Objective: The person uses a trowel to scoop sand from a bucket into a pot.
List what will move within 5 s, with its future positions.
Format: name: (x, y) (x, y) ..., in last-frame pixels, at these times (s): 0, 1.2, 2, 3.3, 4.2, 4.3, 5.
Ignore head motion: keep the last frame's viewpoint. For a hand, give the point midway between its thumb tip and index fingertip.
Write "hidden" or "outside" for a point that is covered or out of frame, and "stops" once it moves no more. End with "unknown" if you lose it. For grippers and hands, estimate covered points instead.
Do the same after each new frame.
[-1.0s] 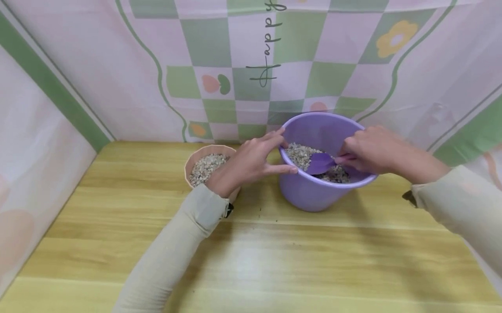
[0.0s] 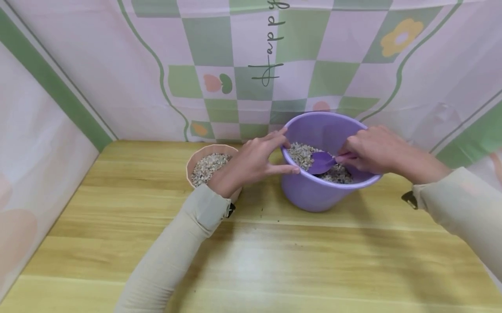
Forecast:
purple trowel with pink handle: (329, 161) (323, 160) (322, 159) (322, 155) (324, 151) (324, 150) (327, 147)
right hand: (351, 165) (343, 164) (340, 161) (345, 157) (348, 153) (349, 152) (354, 149)

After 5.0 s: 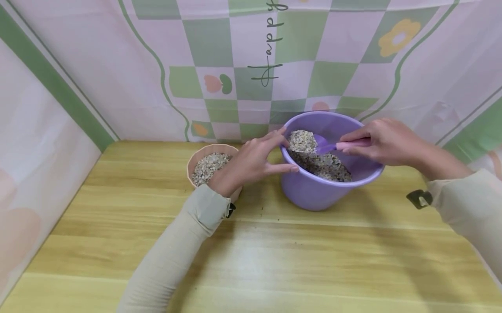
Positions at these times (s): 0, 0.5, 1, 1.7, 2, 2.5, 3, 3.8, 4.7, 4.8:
purple trowel with pink handle: (325, 146) (328, 144) (333, 139) (329, 136) (328, 136) (318, 136) (306, 138) (277, 149) (263, 152) (262, 152)
left hand: (304, 159) (304, 160) (303, 161) (293, 153) (273, 154) (239, 162) (223, 167) (211, 188) stops
right hand: (352, 148) (356, 147) (362, 142) (359, 138) (357, 138) (346, 139) (334, 141) (304, 152) (288, 152) (286, 151)

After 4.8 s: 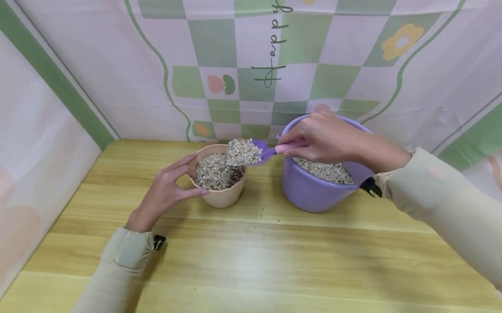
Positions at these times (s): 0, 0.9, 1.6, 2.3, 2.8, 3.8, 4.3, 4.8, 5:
purple trowel with pink handle: (265, 153) (253, 158) (253, 158) (253, 159) (251, 157) (250, 148) (252, 145) (259, 141) (264, 140)
right hand: (289, 153) (280, 159) (278, 160) (282, 156) (279, 150) (278, 139) (281, 136) (292, 140) (295, 139)

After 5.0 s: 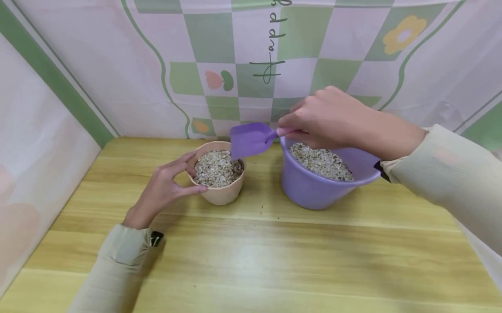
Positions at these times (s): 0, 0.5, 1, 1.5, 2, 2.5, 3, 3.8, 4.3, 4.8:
purple trowel with pink handle: (263, 137) (291, 126) (318, 127) (327, 135) (333, 144) (338, 150) (342, 156) (350, 158) stops
left hand: (210, 185) (217, 166) (235, 150) (254, 142) (284, 145) (305, 153) (306, 161) stops
right hand: (294, 136) (322, 128) (350, 130) (360, 140) (364, 149) (366, 154) (370, 159) (378, 157) (384, 153) (378, 155)

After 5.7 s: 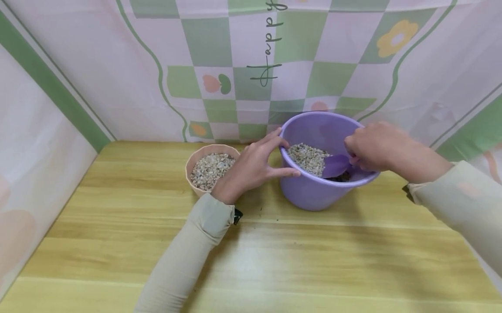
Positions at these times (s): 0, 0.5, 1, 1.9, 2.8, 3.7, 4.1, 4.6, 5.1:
purple trowel with pink handle: (343, 163) (341, 163) (339, 164) (331, 163) (330, 163) (326, 161) stops
right hand: (365, 160) (362, 163) (359, 163) (349, 166) (348, 166) (345, 165) (342, 164) stops

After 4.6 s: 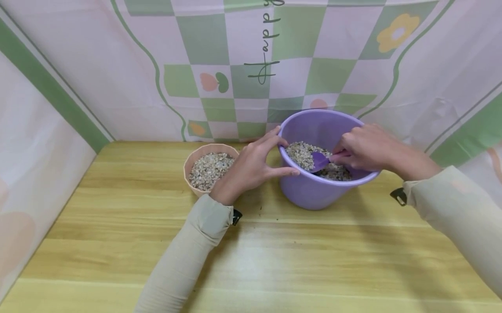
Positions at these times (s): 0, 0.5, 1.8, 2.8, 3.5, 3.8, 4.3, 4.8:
purple trowel with pink handle: (325, 160) (323, 159) (321, 158) (319, 155) (320, 154) (321, 152) (322, 149) (324, 147)
right hand: (342, 162) (340, 163) (338, 161) (339, 156) (342, 156) (343, 153) (345, 151) (348, 149)

